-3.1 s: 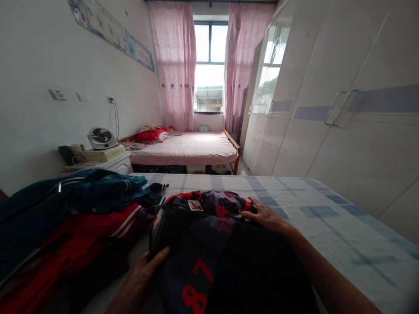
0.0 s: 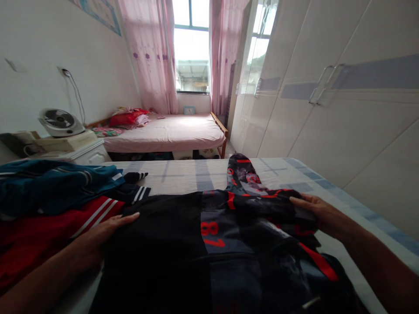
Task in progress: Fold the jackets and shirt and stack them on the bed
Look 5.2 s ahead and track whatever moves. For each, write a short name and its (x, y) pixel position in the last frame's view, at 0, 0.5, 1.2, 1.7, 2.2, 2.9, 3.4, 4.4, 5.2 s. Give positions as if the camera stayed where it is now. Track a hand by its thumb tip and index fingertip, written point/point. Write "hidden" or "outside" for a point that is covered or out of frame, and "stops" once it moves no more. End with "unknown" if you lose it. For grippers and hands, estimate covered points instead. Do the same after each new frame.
black and camouflage jacket with red lettering: (216, 249) (219, 142) (214, 207) (210, 211) (213, 212) (210, 213) stops
left hand: (142, 216)/(145, 218) (140, 73)/(138, 75) (148, 225)/(149, 231) (135, 232)/(137, 230) (157, 248)/(166, 225) (214, 180)/(212, 181) unknown
right hand: (290, 201)/(282, 201) (313, 86)/(312, 87) (288, 211)/(280, 209) (290, 212)/(288, 213) (265, 207)/(260, 209) (260, 207)/(255, 210) (261, 207)/(256, 211) (270, 210)/(266, 200) (264, 190)/(259, 186)

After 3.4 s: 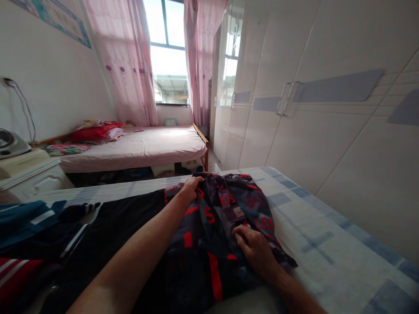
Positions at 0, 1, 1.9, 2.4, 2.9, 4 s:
black and camouflage jacket with red lettering: (183, 249) (172, 256) (173, 257) (184, 248) (185, 247) (183, 261)
right hand: (237, 233)/(232, 238) (246, 237)/(241, 224) (237, 213)/(232, 208) (239, 179)/(239, 179) (241, 178)/(242, 175) (249, 198)/(242, 197)

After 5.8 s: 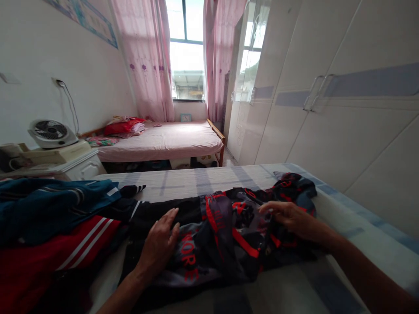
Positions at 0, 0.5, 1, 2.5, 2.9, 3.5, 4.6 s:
left hand: (179, 223)/(179, 209) (211, 216)/(223, 217) (160, 218)/(161, 210) (159, 238)/(164, 223) (165, 237)/(167, 223) (164, 237)/(167, 223) (228, 235)/(224, 211)
right hand: (274, 217)/(260, 216) (271, 206)/(260, 204) (259, 185)/(258, 188) (312, 179)/(311, 182) (286, 217)/(283, 210) (265, 217)/(260, 201) (304, 220)/(304, 220)

